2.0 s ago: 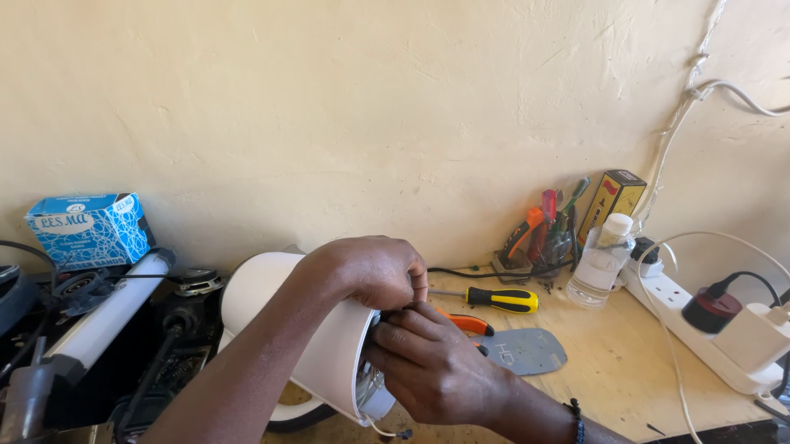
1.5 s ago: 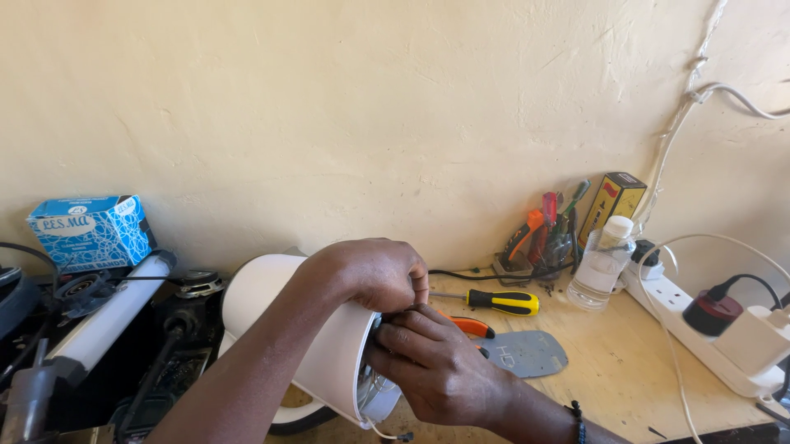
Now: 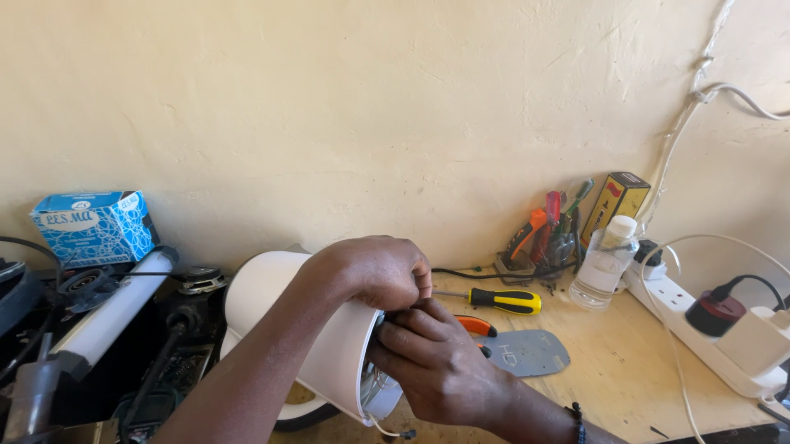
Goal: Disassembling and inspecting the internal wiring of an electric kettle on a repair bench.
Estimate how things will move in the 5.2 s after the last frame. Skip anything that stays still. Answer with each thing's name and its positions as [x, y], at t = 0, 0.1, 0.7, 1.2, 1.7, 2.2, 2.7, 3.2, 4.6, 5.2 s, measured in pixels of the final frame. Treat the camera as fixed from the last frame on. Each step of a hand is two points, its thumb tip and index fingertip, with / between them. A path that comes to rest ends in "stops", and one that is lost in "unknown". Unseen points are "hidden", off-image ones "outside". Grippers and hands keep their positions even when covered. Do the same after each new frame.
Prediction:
metal tweezers: hidden hidden hidden hidden hidden hidden hidden hidden [482, 245] [479, 266]
left hand: [399, 288]/[425, 308] [396, 289]/[426, 309] [399, 289]/[425, 309] [398, 289]/[424, 313] [399, 291]/[425, 310] [402, 293]/[430, 309] [407, 295]/[431, 311] [385, 315]/[430, 310] [392, 323]/[430, 318] [394, 318]/[425, 307]
right hand: [391, 351]/[366, 350] [397, 355]/[368, 355] [391, 356]/[372, 359] [392, 354]/[371, 357] [394, 356]/[373, 360] [395, 361]/[368, 360] [392, 362]/[368, 361] [442, 318]/[426, 315] [482, 235]/[484, 235] [446, 281]/[447, 282]

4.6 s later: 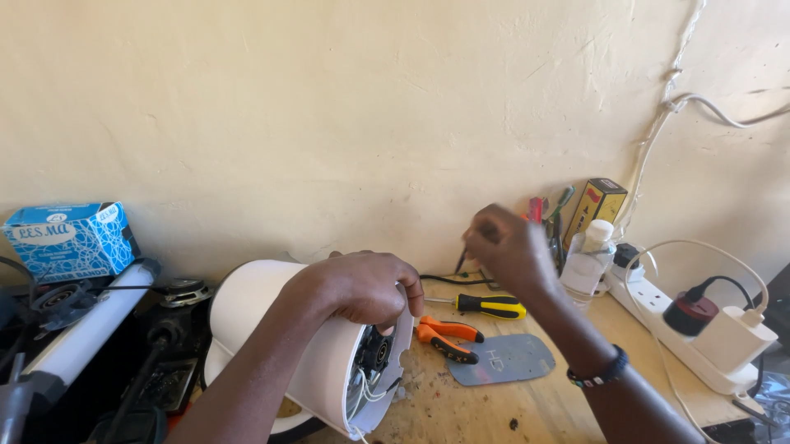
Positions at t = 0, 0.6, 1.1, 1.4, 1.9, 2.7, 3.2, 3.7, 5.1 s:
metal tweezers: [465, 250] [461, 272] [415, 354] [418, 356] [418, 358] [421, 353] [422, 360] [420, 390] [424, 364]
left hand: [376, 331]/[415, 325] [379, 325]/[410, 313] [397, 299]/[421, 294] [382, 312]/[406, 306] [385, 310]/[408, 312] [385, 307]/[411, 306] [384, 310]/[411, 302] [377, 318]/[411, 306] [387, 308]/[411, 306]
right hand: [465, 241]/[467, 241] [429, 287]/[431, 288] [373, 366]/[388, 361] [377, 369]/[389, 363] [377, 368]/[391, 364] [381, 364]/[390, 361] [379, 369]/[396, 364] [377, 389]/[382, 378] [373, 362]/[372, 364]

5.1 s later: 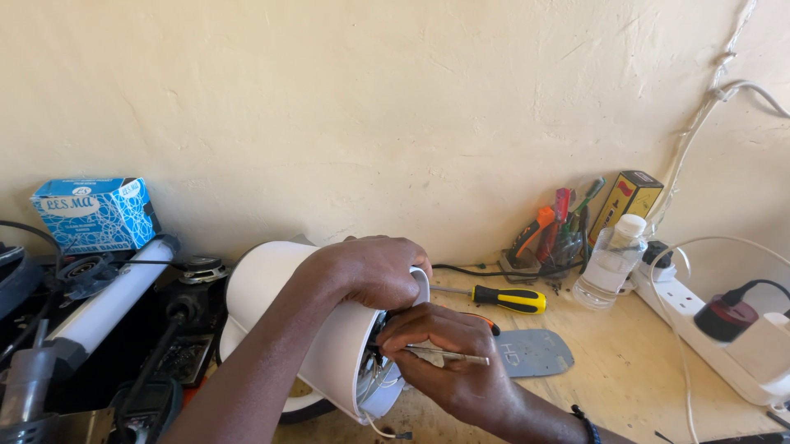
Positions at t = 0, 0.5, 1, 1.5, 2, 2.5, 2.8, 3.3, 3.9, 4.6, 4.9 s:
metal tweezers: [438, 353] [426, 350] [429, 353] [429, 355] [433, 349] [433, 352] [430, 351] [430, 347] [431, 349] [429, 346] [435, 336]

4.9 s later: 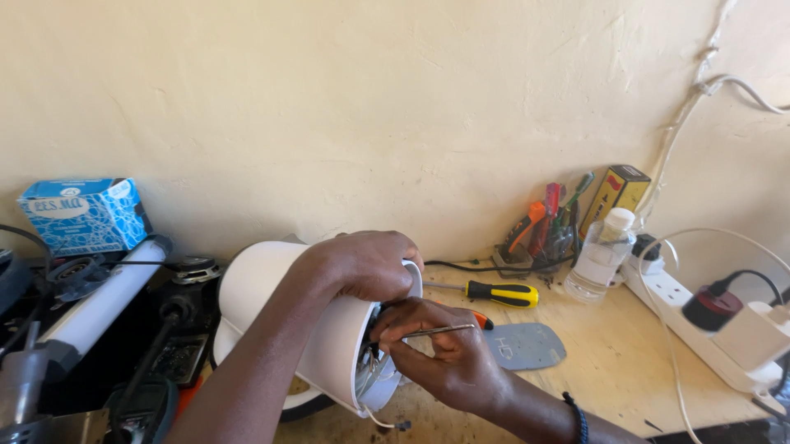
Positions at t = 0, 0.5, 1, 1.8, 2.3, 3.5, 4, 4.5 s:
metal tweezers: [426, 332] [423, 340] [424, 338] [424, 340] [425, 339] [422, 352] [427, 341] [421, 365]
right hand: [386, 341]/[386, 341] [382, 346]/[381, 346] [383, 344]/[384, 343] [382, 345]/[383, 344] [384, 345]/[385, 344] [379, 351]/[381, 352] [387, 346]/[385, 345] [376, 357]/[377, 361]

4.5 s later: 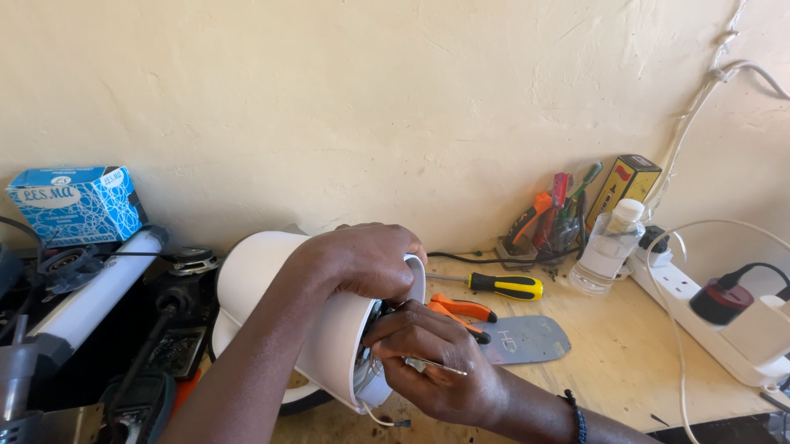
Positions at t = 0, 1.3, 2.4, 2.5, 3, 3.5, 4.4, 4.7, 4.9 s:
white electric kettle: [310, 321] [312, 321] [312, 320] [311, 320] [314, 322] [334, 320] [335, 335] stops
metal tweezers: [423, 360] [421, 359] [424, 338] [424, 341] [467, 270] [443, 287] [442, 295] [440, 297] [437, 302]
left hand: [388, 293]/[419, 283] [387, 287]/[420, 283] [390, 282]/[423, 278] [388, 285]/[423, 278] [418, 216]/[411, 259] [423, 247]/[419, 270] [402, 260]/[412, 267] stops
right hand: [377, 352]/[379, 356] [383, 348]/[388, 352] [384, 343]/[384, 342] [383, 341]/[385, 344] [430, 286]/[433, 284] [411, 296]/[418, 288] [406, 300]/[406, 304] stops

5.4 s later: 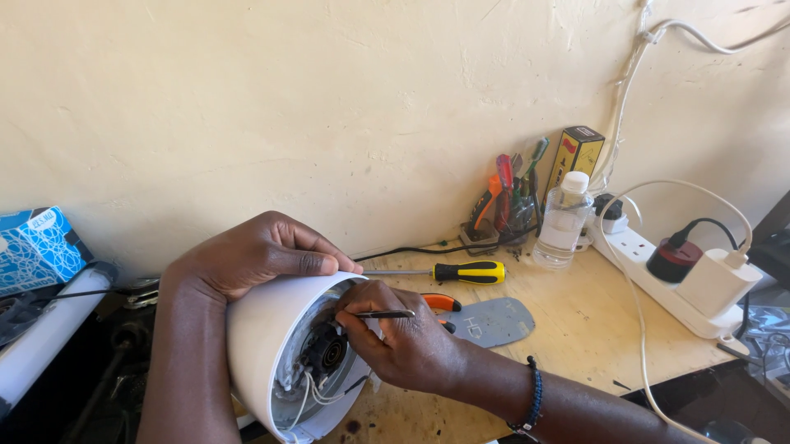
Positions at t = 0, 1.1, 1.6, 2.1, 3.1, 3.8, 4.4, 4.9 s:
white electric kettle: [276, 355] [267, 348] [259, 346] [260, 344] [259, 350] [256, 354] [261, 347] [242, 343]
metal tweezers: [374, 314] [441, 289] [461, 306] [461, 306] [461, 306] [461, 306] [461, 306] hidden
left hand: [334, 269]/[352, 271] [341, 243]/[345, 261] [338, 242]/[344, 264] [342, 242]/[346, 266] [339, 231]/[337, 264] [338, 233]/[336, 266] [305, 209]/[315, 238] [291, 202]/[313, 216]
right hand: [342, 319]/[349, 312] [444, 302]/[449, 295] [523, 263]/[516, 263] [522, 268]/[523, 262] [355, 361]/[355, 366] [374, 326]/[369, 329] [369, 319]/[369, 317] [262, 298]/[267, 294]

